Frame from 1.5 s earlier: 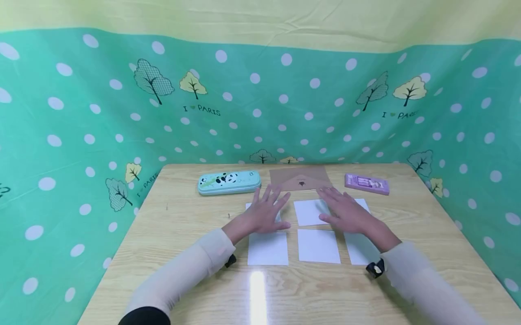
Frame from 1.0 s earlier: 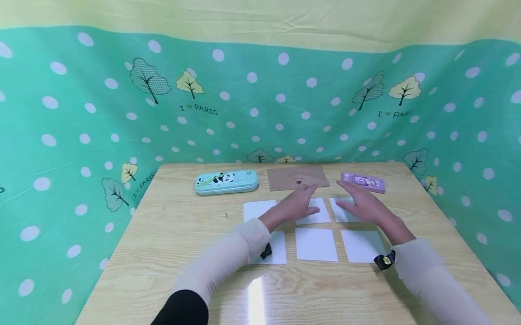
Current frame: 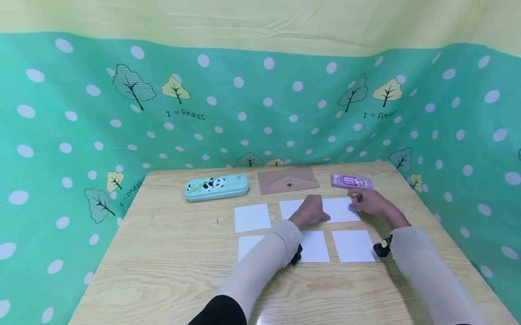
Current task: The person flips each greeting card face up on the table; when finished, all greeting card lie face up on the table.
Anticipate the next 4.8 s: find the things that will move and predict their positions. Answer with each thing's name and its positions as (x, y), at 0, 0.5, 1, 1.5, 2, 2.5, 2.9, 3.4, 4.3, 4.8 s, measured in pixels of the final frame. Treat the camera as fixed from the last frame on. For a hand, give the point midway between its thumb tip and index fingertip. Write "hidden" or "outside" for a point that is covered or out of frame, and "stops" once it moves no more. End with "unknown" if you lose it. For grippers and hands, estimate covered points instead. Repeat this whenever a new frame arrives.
left hand: (324, 216) (323, 214) (324, 211) (325, 199) (327, 208) (328, 215) (328, 215) (333, 225) (340, 250) (340, 248)
right hand: (347, 199) (347, 204) (349, 204) (357, 204) (356, 206) (350, 210) (350, 210) (359, 217) (364, 239) (364, 241)

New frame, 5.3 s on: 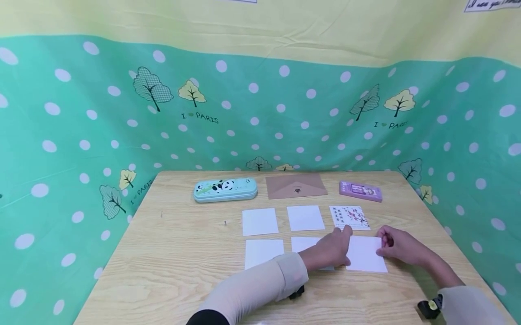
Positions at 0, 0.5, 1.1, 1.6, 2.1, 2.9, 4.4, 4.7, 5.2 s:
greeting card with red calligraphy: (366, 254) (363, 243) (365, 242) (367, 248) (365, 248) (359, 248) stops
left hand: (351, 251) (346, 238) (348, 242) (352, 251) (350, 255) (336, 239) (288, 223) (289, 219) (289, 214)
right hand: (376, 249) (379, 237) (384, 238) (376, 247) (373, 250) (365, 234) (316, 213) stops

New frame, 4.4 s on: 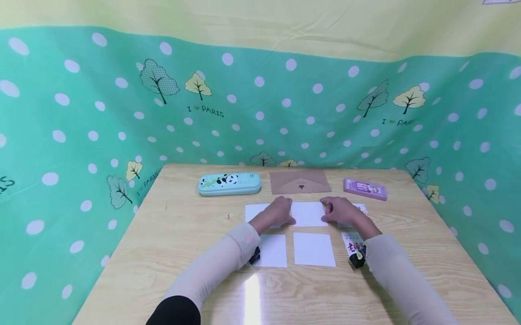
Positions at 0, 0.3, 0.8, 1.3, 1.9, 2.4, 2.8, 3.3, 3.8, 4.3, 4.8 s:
greeting card with sunflowers: (308, 214) (308, 214) (309, 212) (313, 205) (311, 207) (311, 211) stops
left hand: (291, 218) (292, 215) (292, 210) (295, 205) (294, 206) (297, 212) (297, 214) (296, 216) (298, 241) stops
right hand: (319, 210) (320, 210) (321, 208) (327, 210) (324, 206) (319, 212) (318, 213) (321, 217) (326, 236) (326, 243) (326, 245)

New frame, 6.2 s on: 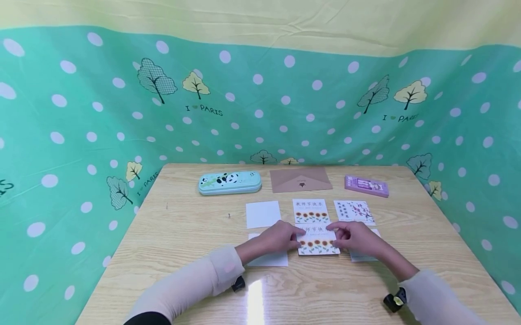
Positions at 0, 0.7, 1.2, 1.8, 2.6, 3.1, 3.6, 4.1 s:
greeting card with sunflowers: (263, 214) (263, 214) (263, 214) (263, 214) (263, 214) (263, 210) (262, 203) (264, 204)
left hand: (302, 241) (303, 247) (290, 235) (249, 214) (245, 214) (244, 206) (242, 203) (249, 204)
right hand: (328, 239) (326, 245) (325, 233) (288, 212) (273, 210) (275, 210) (276, 201) (276, 204)

